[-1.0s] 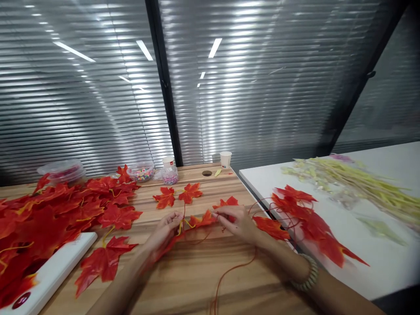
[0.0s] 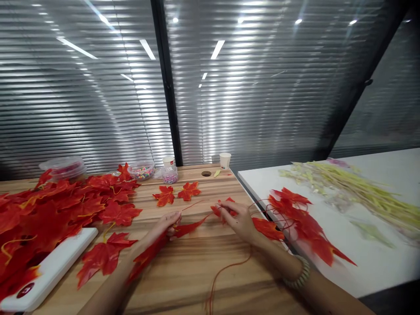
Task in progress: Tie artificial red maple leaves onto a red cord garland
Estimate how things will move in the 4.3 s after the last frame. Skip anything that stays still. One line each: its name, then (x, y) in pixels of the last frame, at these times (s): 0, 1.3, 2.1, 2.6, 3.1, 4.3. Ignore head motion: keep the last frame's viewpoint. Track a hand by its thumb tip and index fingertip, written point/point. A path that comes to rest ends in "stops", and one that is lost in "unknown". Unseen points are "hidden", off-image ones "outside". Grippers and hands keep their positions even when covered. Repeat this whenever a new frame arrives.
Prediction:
red cord garland with maple leaves: (262, 227) (266, 224) (266, 224) (269, 228) (267, 231) (261, 236)
right hand: (221, 208)/(215, 209) (241, 189)/(234, 187) (242, 188)/(235, 187) (230, 198)/(226, 195) (216, 210)/(211, 210) (211, 226)/(209, 226)

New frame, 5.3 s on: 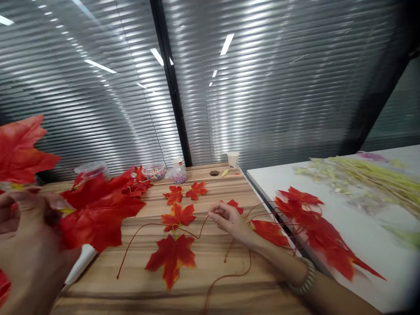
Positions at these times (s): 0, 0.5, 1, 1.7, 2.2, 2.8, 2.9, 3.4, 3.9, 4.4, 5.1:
red cord garland with maple leaves: (266, 232) (267, 230) (257, 231) (258, 232) (258, 232) (259, 233) (259, 233) (259, 233) (259, 233) (259, 232) (251, 227)
large red maple leaf: (175, 244) (217, 243) (204, 246) (188, 250) (187, 251) (182, 251) (184, 250) (187, 248) (187, 248) (187, 247) (172, 234)
red-orange maple leaf: hidden (201, 191) (194, 195) (185, 200) (185, 200) (187, 197) (188, 197) (188, 197) (188, 196) (187, 197) (165, 184)
right hand: (210, 214)/(210, 215) (213, 210)/(214, 209) (208, 220)/(208, 221) (207, 224)/(206, 225) (207, 225)/(206, 226) (206, 224)/(205, 226) (207, 224)/(206, 226) (206, 223)/(204, 221) (208, 221)/(207, 223) (207, 221)/(205, 222) (206, 225)/(204, 216)

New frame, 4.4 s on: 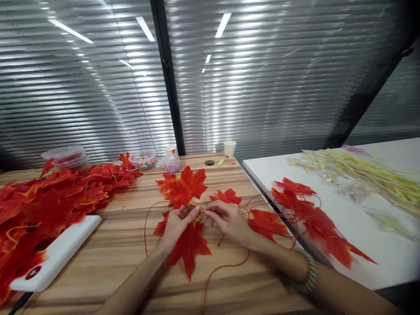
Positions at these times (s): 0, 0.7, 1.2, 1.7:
red cord garland with maple leaves: (264, 223) (255, 218) (226, 218) (188, 219)
large red maple leaf: (189, 245) (172, 229) (118, 220) (90, 222)
red-orange maple leaf: (184, 187) (159, 172) (112, 154) (75, 157)
left hand: (202, 209)/(200, 207) (179, 195)/(177, 199) (137, 186)/(136, 186) (109, 185)/(105, 185)

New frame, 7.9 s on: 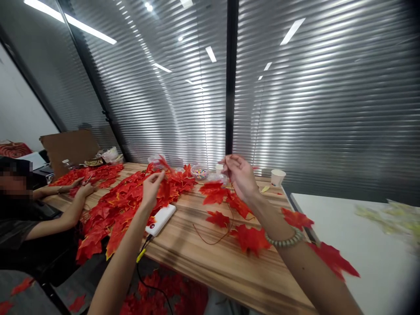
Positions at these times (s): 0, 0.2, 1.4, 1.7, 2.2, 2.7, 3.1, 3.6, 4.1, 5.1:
red cord garland with maple leaves: (244, 223) (250, 229) (255, 222) (256, 222) (256, 223) (257, 223) (257, 223) (256, 222) (257, 223) (253, 219)
small red maple leaf: (164, 166) (201, 210) (225, 224) (226, 224) (226, 226) (226, 227) (227, 228) (229, 229) (228, 227) hidden
left hand: (165, 175)/(167, 177) (210, 191)/(211, 194) (230, 211)/(229, 204) (231, 212)/(231, 207) (232, 213)/(232, 208) (233, 213)/(232, 209) (232, 213)/(232, 210) (235, 216)/(233, 214) (230, 211)/(229, 211) unknown
right hand: (228, 162)/(228, 162) (231, 196)/(231, 196) (235, 210)/(235, 209) (233, 210)/(233, 210) (233, 211)/(233, 211) (233, 210)/(233, 211) (233, 209)/(233, 210) (232, 210)/(234, 211) (232, 210)/(233, 208) (236, 212)/(232, 211)

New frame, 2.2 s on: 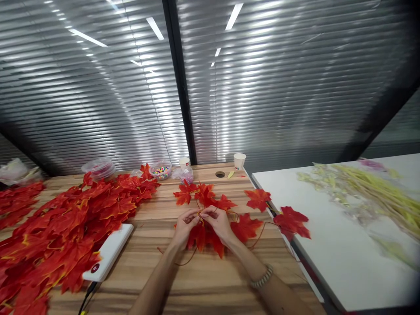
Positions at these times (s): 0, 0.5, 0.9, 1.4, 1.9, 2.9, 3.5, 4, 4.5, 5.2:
red cord garland with maple leaves: (226, 220) (227, 220) (228, 221) (227, 220) (227, 221) (223, 217) (220, 215) (216, 213) (217, 209) (226, 213)
small red maple leaf: (196, 234) (196, 237) (198, 237) (200, 238) (199, 235) hidden hidden hidden hidden (164, 208)
small red maple leaf: (185, 193) (185, 193) (185, 193) (185, 193) (185, 193) (185, 193) (185, 193) (184, 204) (177, 211) (178, 213)
right hand: (201, 215)/(201, 214) (201, 214)/(202, 214) (201, 214)/(201, 213) (201, 214)/(203, 214) (200, 214)/(201, 211) (205, 214)/(201, 214) (211, 228)/(209, 224) (239, 223)/(238, 227) (241, 183)/(238, 184) (241, 197)/(239, 198)

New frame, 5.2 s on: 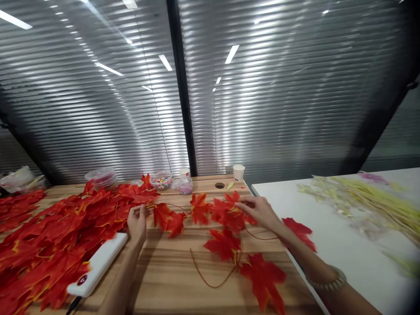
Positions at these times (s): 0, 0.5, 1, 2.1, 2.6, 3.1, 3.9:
red cord garland with maple leaves: (223, 220) (222, 222) (222, 223) (223, 224) (221, 227) (218, 230) (217, 233)
small red maple leaf: (161, 215) (176, 217) (168, 215) hidden hidden hidden hidden
small red maple leaf: (176, 224) (179, 234) hidden hidden hidden hidden hidden
left hand: (144, 203)/(142, 206) (171, 211)/(167, 200) (175, 223)/(182, 210) (191, 229)/(193, 224) (190, 227)/(193, 228) (181, 219)/(182, 218) (177, 217)/(176, 216)
right hand: (238, 203)/(236, 205) (228, 213)/(223, 214) (242, 207)/(239, 207) (235, 224)/(229, 222) (225, 235)/(219, 233) (224, 229)/(218, 222) (239, 216)/(224, 209)

